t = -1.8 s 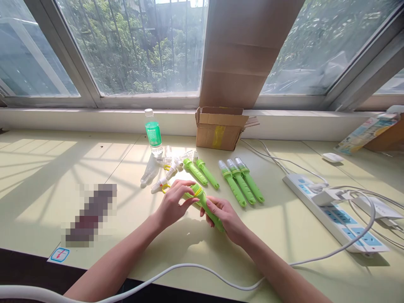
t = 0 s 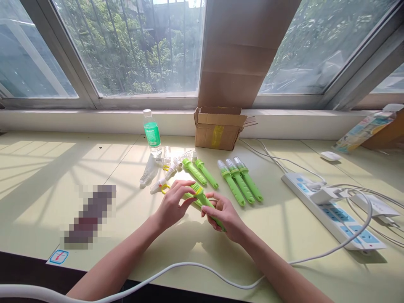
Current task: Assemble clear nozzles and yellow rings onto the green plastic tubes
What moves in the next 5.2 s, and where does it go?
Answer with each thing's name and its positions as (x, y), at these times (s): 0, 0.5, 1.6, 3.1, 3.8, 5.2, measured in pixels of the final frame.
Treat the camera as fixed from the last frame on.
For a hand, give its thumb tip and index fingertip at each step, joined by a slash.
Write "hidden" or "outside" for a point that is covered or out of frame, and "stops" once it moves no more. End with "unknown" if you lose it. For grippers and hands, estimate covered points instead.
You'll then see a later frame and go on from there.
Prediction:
right hand: (203, 206)/(203, 201) (205, 201)/(200, 201) (205, 203)/(201, 205) (205, 201)/(203, 212) (206, 200)/(201, 205) (205, 202)/(201, 208)

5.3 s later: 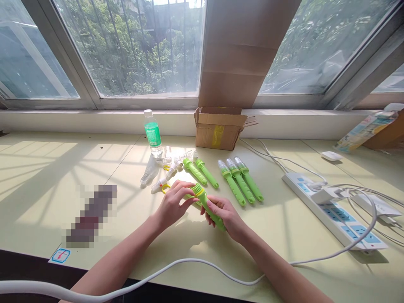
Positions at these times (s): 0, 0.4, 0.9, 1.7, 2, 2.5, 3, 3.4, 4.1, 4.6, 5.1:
yellow ring: (200, 193) (201, 194) (199, 194) (207, 186) stops
left hand: (195, 199)/(194, 198) (194, 199)/(195, 197) (196, 200)/(194, 200) (184, 186)/(188, 187) (189, 190)/(191, 191) (198, 204)/(200, 204) (200, 205)/(201, 207) (199, 203)/(200, 206) (195, 202)/(198, 194) (189, 192)/(191, 186) (158, 187)/(164, 174)
right hand: (206, 201)/(202, 211) (203, 205)/(202, 203) (207, 201)/(199, 210) (213, 193)/(203, 198) (213, 193)/(204, 198) (213, 192)/(204, 196) stops

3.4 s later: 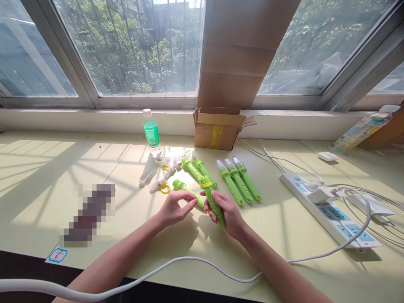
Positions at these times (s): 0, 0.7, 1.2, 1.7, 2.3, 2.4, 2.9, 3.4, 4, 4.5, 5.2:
green plastic tube: (212, 202) (212, 202) (213, 202) (213, 201) (210, 194) (207, 196) (206, 198) (204, 202) (209, 195) (210, 194) (204, 201)
yellow ring: (206, 184) (206, 184) (207, 184) (207, 183) (204, 188) (201, 190) (198, 194) (196, 197) (201, 186) (202, 185) (194, 195)
white nozzle insert: (158, 184) (158, 184) (158, 184) (163, 179) (168, 172) (176, 176) (184, 190) (182, 190) (192, 177) (192, 176) (184, 191)
clear nozzle cap: (148, 171) (148, 171) (148, 171) (148, 171) (148, 171) (148, 171) (148, 171) (148, 171) (153, 169) (155, 168) (178, 188)
left hand: (198, 202)/(198, 206) (194, 201)/(197, 193) (187, 192)/(189, 185) (157, 186)/(162, 174) (169, 178)/(172, 169) (174, 180)/(176, 172) (181, 186)/(183, 188) (188, 191)/(184, 180) (165, 173)/(162, 165) (161, 174)/(159, 164) (184, 188)/(181, 184)
right hand: (212, 191)/(202, 195) (212, 191)/(202, 194) (211, 191)/(202, 194) (212, 191)/(202, 193) (208, 197)/(203, 198) (206, 200)/(202, 191) (205, 201)/(199, 190) (205, 205)/(199, 194) (208, 199)/(204, 189) (209, 197)/(204, 187) (205, 205)/(200, 194)

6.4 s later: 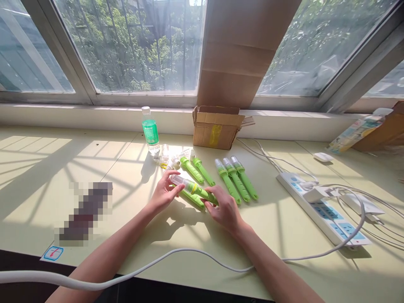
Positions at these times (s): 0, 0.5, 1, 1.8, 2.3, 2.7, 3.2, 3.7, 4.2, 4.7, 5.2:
green plastic tube: (205, 194) (204, 195) (204, 197) (200, 196) (201, 202) (201, 202) (204, 180) (204, 187) (205, 191) stops
yellow ring: (194, 189) (194, 189) (193, 190) (189, 193) (189, 198) (190, 199) (192, 178) (192, 184) (195, 188) (192, 187) (194, 190)
white nozzle insert: (184, 183) (184, 184) (183, 184) (178, 191) (179, 194) (180, 195) (182, 176) (185, 181) stops
clear nozzle cap: (181, 182) (180, 182) (180, 183) (176, 191) (177, 193) (177, 194) (180, 176) (182, 180) (185, 184) (182, 185) (185, 187)
left hand: (184, 185)/(180, 176) (184, 184)/(180, 176) (184, 183)/(180, 177) (176, 175)/(177, 181) (176, 179)/(180, 177) (177, 185)/(180, 179) (186, 159)/(186, 175) (185, 164)/(185, 177) (189, 179)/(187, 180) (182, 168)/(184, 179) (185, 179)/(184, 185)
right hand: (206, 199)/(205, 193) (207, 197)/(203, 196) (204, 199)/(204, 200) (205, 198)/(203, 195) (200, 205)/(200, 202) (199, 206)/(199, 207) (209, 182)/(204, 177) (203, 191)/(203, 185) (203, 194)/(199, 190) (205, 194)/(202, 185) (202, 196)/(195, 192)

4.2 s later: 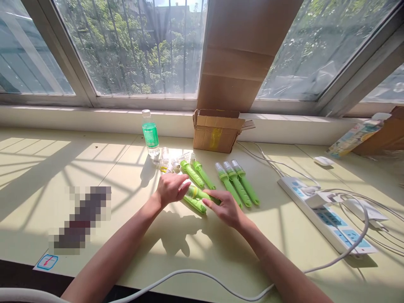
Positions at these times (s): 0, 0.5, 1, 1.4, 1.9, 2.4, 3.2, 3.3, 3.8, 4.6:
green plastic tube: (206, 196) (205, 195) (206, 198) (208, 192) (207, 196) (205, 193) (206, 198) (205, 200) (203, 202) (216, 181)
yellow ring: (196, 193) (193, 192) (195, 195) (196, 189) (193, 192) (194, 189) (196, 195) (196, 196) (194, 199) (209, 171)
white nozzle insert: (186, 188) (186, 190) (187, 189) (188, 187) (187, 190) hidden hidden hidden hidden (205, 165)
clear nozzle cap: (186, 189) (183, 189) (186, 192) (185, 187) (184, 189) (185, 186) (187, 191) (187, 192) (186, 196) (204, 164)
left hand: (190, 183)/(187, 184) (183, 172)/(185, 183) (186, 184)/(184, 190) (184, 175)/(187, 185) (185, 178)/(185, 185) (190, 180)/(186, 185) (187, 179)/(184, 187) (187, 180)/(185, 188) (188, 186)/(187, 190) (196, 187)/(197, 176)
right hand: (204, 200)/(199, 195) (206, 199)/(203, 190) (202, 202)/(195, 197) (213, 193)/(204, 189) (202, 200)/(199, 193) (207, 197)/(202, 190) (202, 202)/(198, 193) (203, 203)/(198, 194) (200, 206)/(191, 199) (221, 188)/(216, 177)

